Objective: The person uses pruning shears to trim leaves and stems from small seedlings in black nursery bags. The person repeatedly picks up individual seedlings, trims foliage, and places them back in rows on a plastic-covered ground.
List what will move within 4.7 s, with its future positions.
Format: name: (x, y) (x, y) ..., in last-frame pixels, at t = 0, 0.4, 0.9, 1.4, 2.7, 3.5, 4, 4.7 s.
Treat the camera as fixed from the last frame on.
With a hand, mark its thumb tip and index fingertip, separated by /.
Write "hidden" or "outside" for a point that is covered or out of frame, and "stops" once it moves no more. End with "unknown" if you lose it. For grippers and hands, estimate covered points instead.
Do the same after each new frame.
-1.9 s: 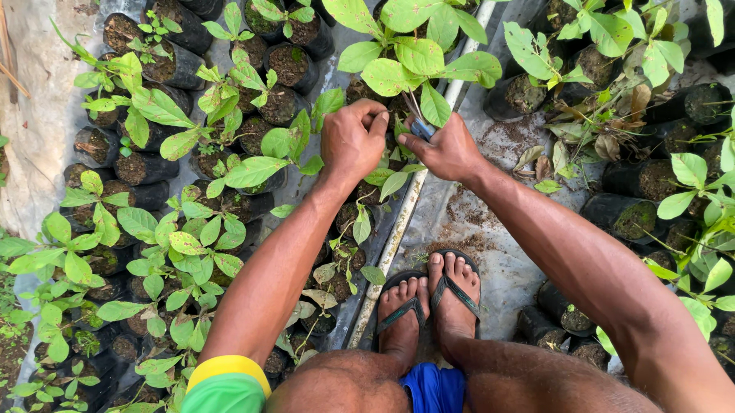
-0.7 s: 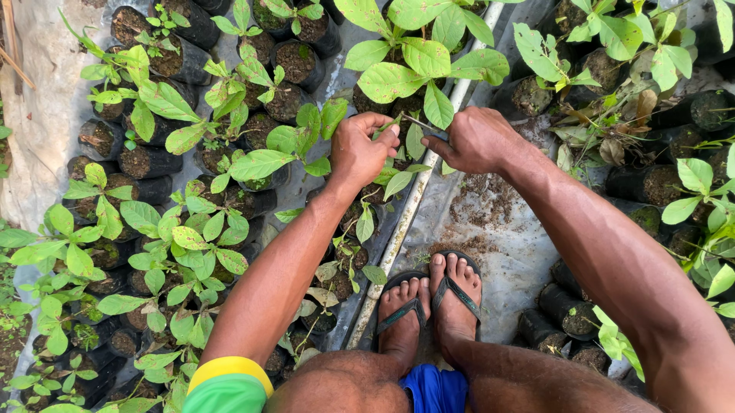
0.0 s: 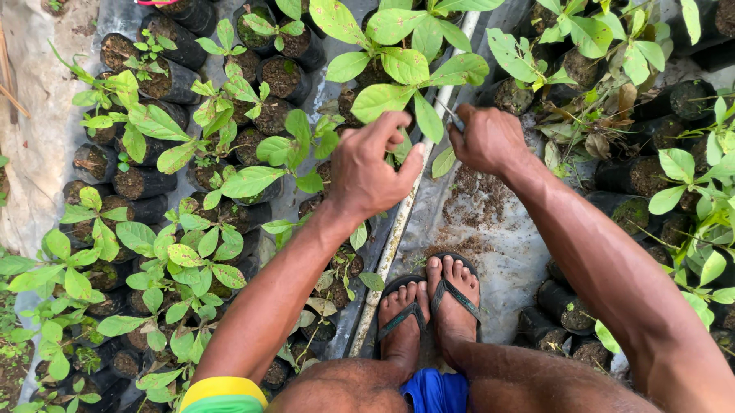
blue-handled pruning shears: (454, 118) (440, 109) (445, 124) (430, 112) (438, 123) (435, 114) (438, 117) (446, 109)
broad green leaf: (380, 102) (380, 102) (380, 102) (391, 92) (393, 94) (391, 96) (392, 96) (475, 192)
left hand: (414, 154)/(405, 131) (417, 145)/(412, 120) (411, 146)/(408, 114) (388, 122)/(390, 98) (378, 117)/(394, 102) (378, 118)/(393, 108) (379, 119)/(392, 111) (419, 153)/(409, 128)
right hand: (449, 129)/(461, 125) (442, 103)/(457, 113) (447, 133)/(453, 134) (435, 144)/(430, 128) (430, 131)/(433, 138) (425, 127)/(430, 134) (428, 138)/(432, 135) (447, 128)/(446, 121)

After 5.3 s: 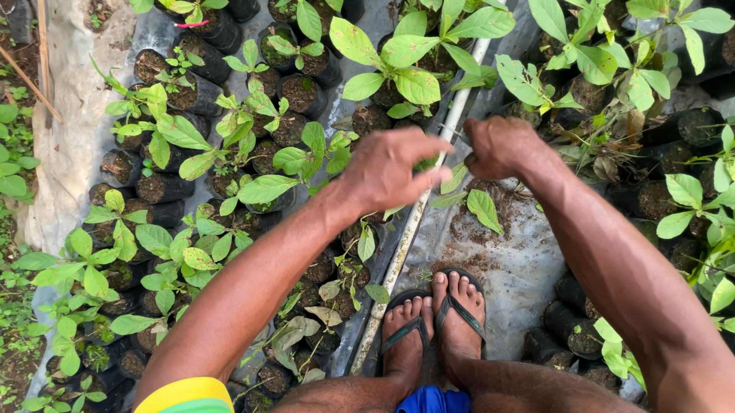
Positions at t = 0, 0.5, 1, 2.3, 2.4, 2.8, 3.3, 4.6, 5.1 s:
blue-handled pruning shears: (464, 138) (420, 129) (404, 98) (404, 92) (404, 90) (404, 89) (403, 92) (417, 79) (421, 80)
left hand: (439, 175)/(440, 150) (399, 78)/(395, 64) (364, 75)/(360, 79) (339, 115)/(353, 110) (339, 117)/(352, 111) (342, 119)/(354, 112) (345, 121)/(356, 114) (354, 112)/(361, 110) (361, 117)/(365, 116)
right hand: (474, 158)/(473, 145) (428, 147)/(431, 134) (414, 113)/(428, 123) (425, 84)/(453, 103) (420, 87)/(454, 101) (410, 99)/(457, 99) (411, 100)/(458, 99) (419, 100)/(468, 85) (418, 100)/(461, 91)

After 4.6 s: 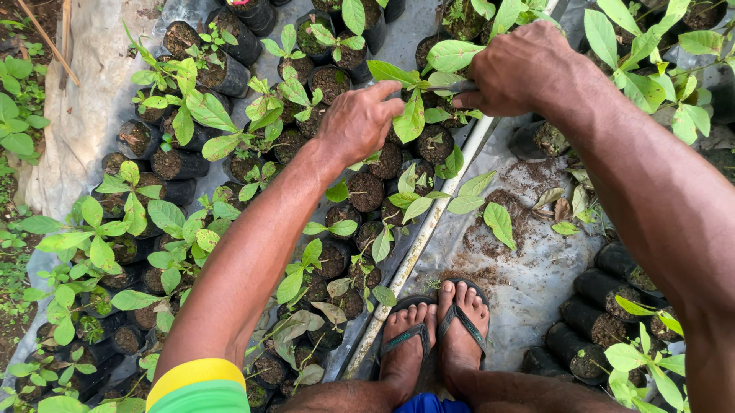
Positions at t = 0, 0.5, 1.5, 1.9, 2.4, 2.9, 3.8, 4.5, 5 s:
blue-handled pruning shears: (458, 86) (461, 88) (461, 114) (469, 148) (457, 185) (430, 166) (492, 167) (499, 168) (500, 169)
left hand: (389, 111)/(396, 110) (395, 118)/(400, 116) (391, 85)/(385, 86) (416, 113)/(406, 92) (391, 97)/(390, 87) (377, 123)/(377, 121) (377, 81)/(387, 58) (415, 36)/(420, 24) (412, 61)/(425, 56)
right hand: (457, 108)/(509, 99) (457, 108)/(499, 103) (457, 123)/(481, 139) (466, 162)/(479, 170) (449, 186)/(449, 177) (432, 169)/(432, 168) (485, 176)/(483, 171) (491, 173)/(487, 169) (492, 175)/(488, 170)

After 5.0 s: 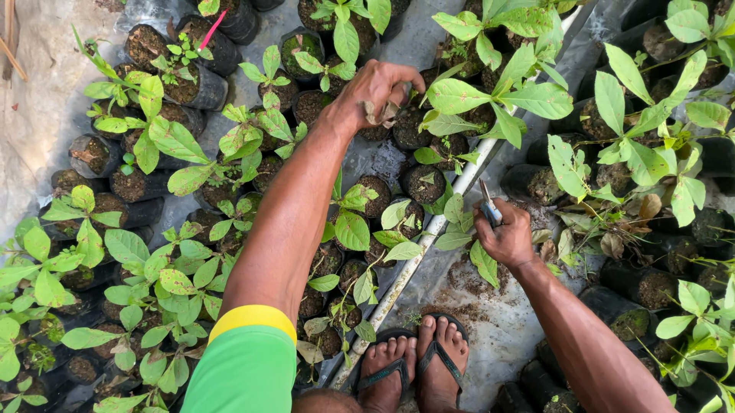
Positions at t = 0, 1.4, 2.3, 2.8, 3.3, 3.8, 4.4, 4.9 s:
blue-handled pruning shears: (490, 209) (491, 212) (498, 216) (501, 222) (497, 225) (440, 248) (427, 255) (428, 259)
black nursery bag of soil: (427, 87) (391, 87) (135, 230) (136, 207) (166, 198) stops
left hand: (407, 92)/(421, 87) (373, 94)/(380, 93) (109, 236)/(115, 236) (118, 204)/(138, 212) (154, 194)/(160, 201) (317, 211)/(293, 167) (348, 203)/(347, 191) (340, 176)/(350, 167)
right hand: (482, 214)/(477, 208) (481, 220)/(481, 214) (484, 223)/(485, 218) (484, 229)/(487, 225) (488, 237)/(488, 228) (443, 266)/(450, 252) (422, 270)/(432, 272) (422, 271)/(428, 277)

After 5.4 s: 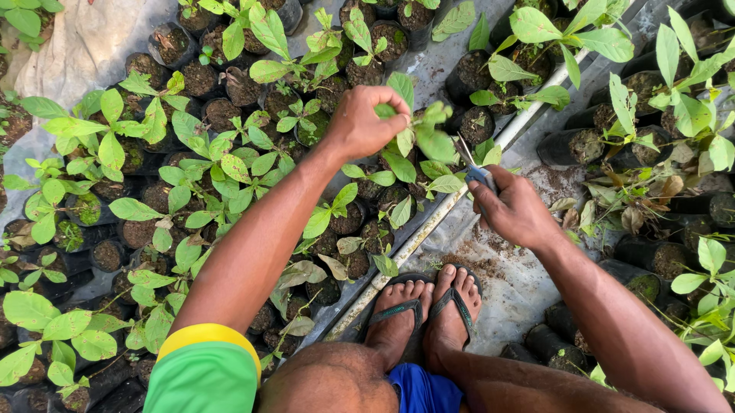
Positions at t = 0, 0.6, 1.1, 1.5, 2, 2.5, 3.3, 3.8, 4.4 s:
blue-handled pruning shears: (477, 173) (437, 179) (433, 178) (444, 157) (465, 161) (440, 164) (422, 159) (423, 171) (437, 164)
left hand: (402, 119)/(405, 118) (382, 132)/(380, 124) (388, 132)/(386, 123) (391, 108)/(384, 73) (373, 119)/(350, 84) (364, 143)/(367, 121) (372, 124)/(375, 130) (364, 134)/(369, 137) (359, 138)/(365, 141)
right hand: (469, 185)/(474, 192) (434, 187)/(439, 203) (426, 168)/(422, 182) (443, 160)/(432, 173) (460, 171)/(465, 184) (436, 176)/(449, 185) (417, 169)/(433, 172) (421, 176)/(420, 191) (433, 176)/(442, 179)

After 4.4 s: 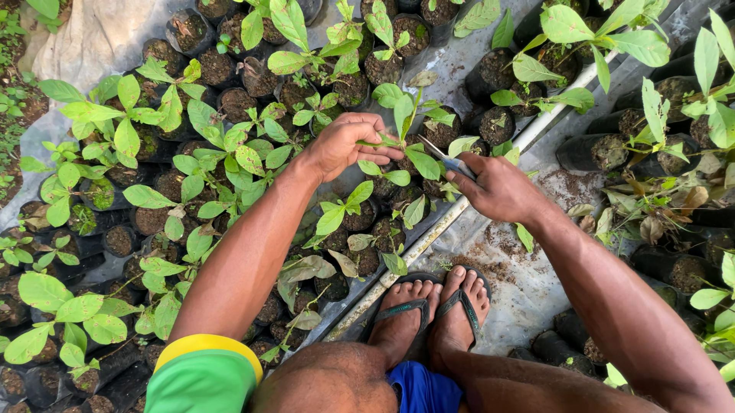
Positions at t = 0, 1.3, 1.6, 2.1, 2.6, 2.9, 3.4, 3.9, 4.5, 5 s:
blue-handled pruning shears: (454, 165) (452, 178) (450, 173) (446, 175) (448, 170) (444, 161) (450, 171) (463, 163) (424, 229) (426, 210)
left hand: (376, 135)/(382, 138) (410, 154)/(406, 151) (416, 152)/(411, 149) (417, 156)/(412, 150) (401, 156)/(402, 152) (401, 154)/(405, 150) (400, 147)/(406, 144) (397, 132)/(396, 122) (372, 180)/(381, 166) (384, 182)/(382, 172)
right hand: (449, 177)/(459, 180) (452, 193)/(462, 190) (450, 189)/(461, 195) (448, 190)/(457, 188) (447, 184)/(460, 185) (442, 172)/(452, 167) (445, 184)/(455, 174) (456, 175)/(464, 181) (424, 240)/(432, 232) (421, 222)/(421, 232)

